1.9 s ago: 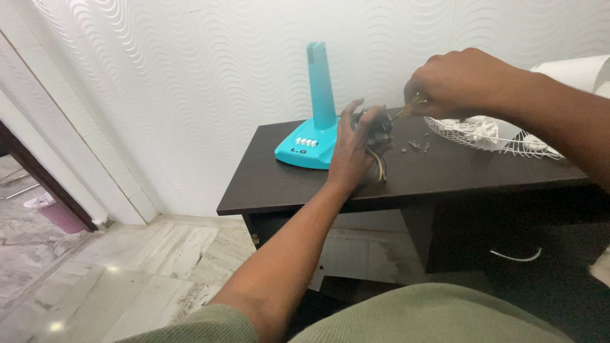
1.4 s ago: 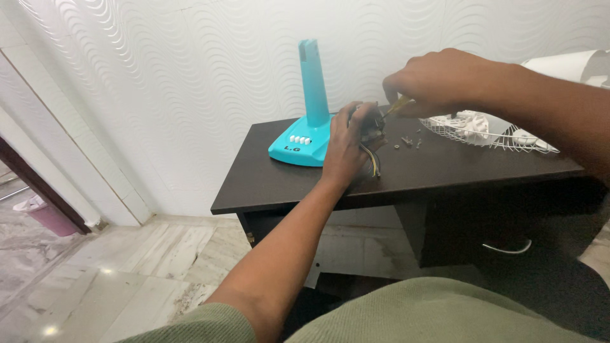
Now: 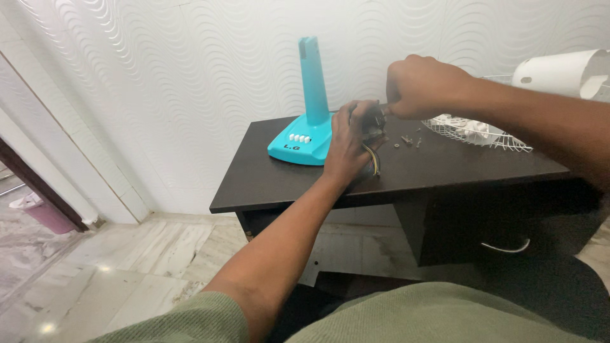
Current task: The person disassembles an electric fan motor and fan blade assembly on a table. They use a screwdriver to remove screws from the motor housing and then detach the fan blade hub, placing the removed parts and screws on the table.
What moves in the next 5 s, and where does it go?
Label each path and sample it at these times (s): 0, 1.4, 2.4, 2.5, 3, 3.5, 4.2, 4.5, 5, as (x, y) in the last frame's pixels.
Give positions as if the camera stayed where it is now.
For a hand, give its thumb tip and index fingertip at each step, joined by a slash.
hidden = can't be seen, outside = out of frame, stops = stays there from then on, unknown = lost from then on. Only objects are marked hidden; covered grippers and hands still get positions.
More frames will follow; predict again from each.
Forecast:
yellow-handled screwdriver: (389, 109) (444, 144) hidden hidden hidden hidden hidden hidden hidden
left hand: (387, 141)/(372, 99) (388, 144)/(351, 93) stops
right hand: (389, 112)/(413, 111) (439, 152)/(450, 142) (418, 152)/(424, 138) (420, 152)/(430, 149) (417, 149)/(420, 138) (419, 157)/(419, 142) (418, 154)/(417, 148) (418, 155)/(417, 149) (418, 151)/(414, 144)

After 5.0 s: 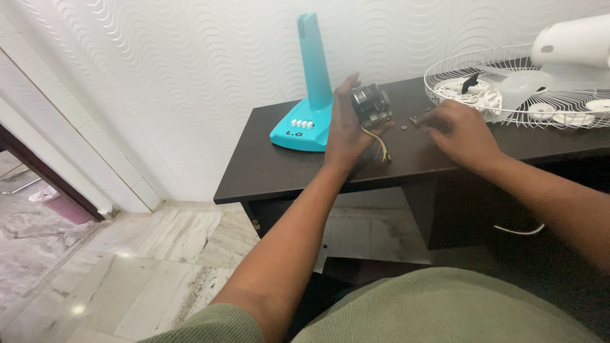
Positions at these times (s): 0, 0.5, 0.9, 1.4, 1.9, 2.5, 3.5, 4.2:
yellow-handled screwdriver: hidden (450, 138) (450, 138) (450, 138) (450, 138) (450, 138) (450, 138) (448, 117)
small metal screw: (422, 125) (411, 94) (385, 84) (378, 88) (377, 90) (377, 88) (383, 85) hidden
right hand: (426, 132)/(422, 124) (418, 101)/(413, 90) (392, 88)/(389, 74) (385, 93)/(381, 84) (386, 94)/(380, 84) (385, 94)/(380, 83) (389, 97)/(386, 84) (444, 123)/(446, 115)

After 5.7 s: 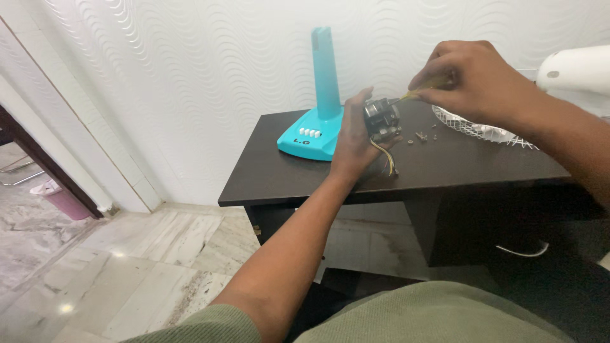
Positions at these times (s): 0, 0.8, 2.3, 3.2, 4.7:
yellow-handled screwdriver: (419, 91) (411, 88) stops
right hand: (417, 98)/(419, 89) (415, 97)/(409, 87) (411, 97)/(414, 69) (413, 96)/(412, 69) (410, 94)/(427, 80)

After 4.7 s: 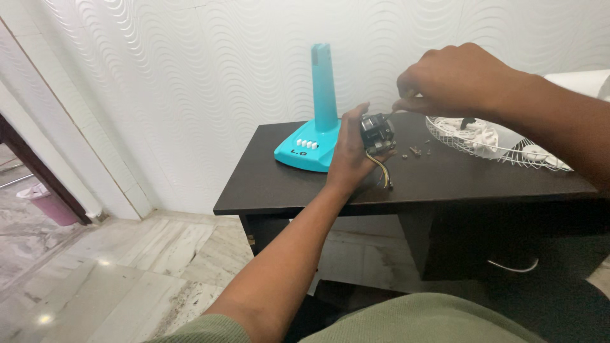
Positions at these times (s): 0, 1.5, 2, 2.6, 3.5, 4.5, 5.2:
left hand: (394, 153)/(367, 102) (397, 154)/(373, 113) stops
right hand: (406, 110)/(423, 97) (404, 114)/(412, 111) (412, 120)/(416, 105) (401, 121)/(401, 95) (406, 109)/(428, 111) (406, 122)/(404, 108) (402, 118)/(408, 113)

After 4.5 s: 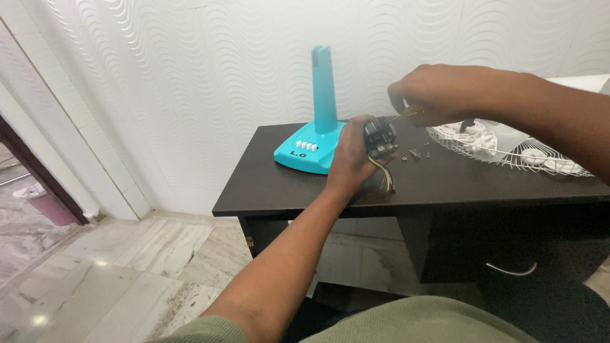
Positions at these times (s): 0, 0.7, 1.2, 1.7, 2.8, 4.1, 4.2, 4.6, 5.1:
yellow-handled screwdriver: (410, 112) (400, 111) (402, 112) (407, 116) (401, 116) (403, 119) (403, 119) (406, 117) (451, 163)
left hand: (395, 156)/(373, 118) (395, 156)/(373, 118) (398, 156)/(374, 118) (397, 155)/(373, 117) (397, 154)/(375, 118) (397, 154)/(378, 118) (397, 154)/(376, 117) (397, 154)/(378, 118) (404, 156)/(362, 103)
right hand: (406, 123)/(405, 110) (403, 119)/(409, 114) (399, 118)/(413, 118) (407, 125)/(412, 114) (401, 119)/(406, 118) (403, 124)/(407, 119) (403, 123)/(409, 119) (406, 120)/(410, 120) (451, 164)/(447, 158)

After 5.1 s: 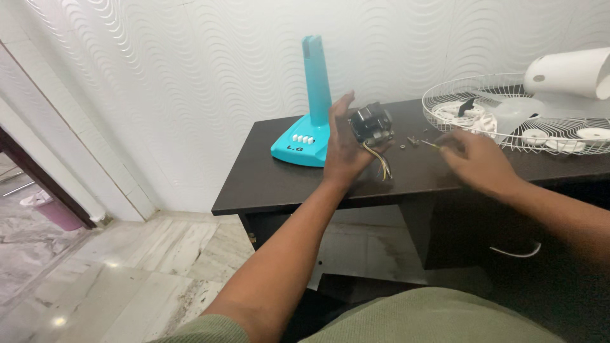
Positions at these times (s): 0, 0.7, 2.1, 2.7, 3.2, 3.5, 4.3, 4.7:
yellow-handled screwdriver: (443, 149) (441, 157) (436, 161) stops
small metal screw: hidden hidden hidden hidden hidden hidden (417, 115) (398, 112)
left hand: (395, 145)/(349, 93) (394, 145)/(344, 91) (396, 150)/(360, 98) (394, 150)/(361, 100) (389, 149)/(356, 95) (389, 147)/(355, 96) (394, 149)/(363, 94) (396, 147)/(366, 105)
right hand: (443, 150)/(440, 143) (434, 166)/(433, 155) (385, 131)/(371, 110) (389, 135)/(377, 111) (432, 144)/(419, 138) (426, 147)/(425, 148) (420, 118)/(417, 111) (401, 117)/(397, 109)

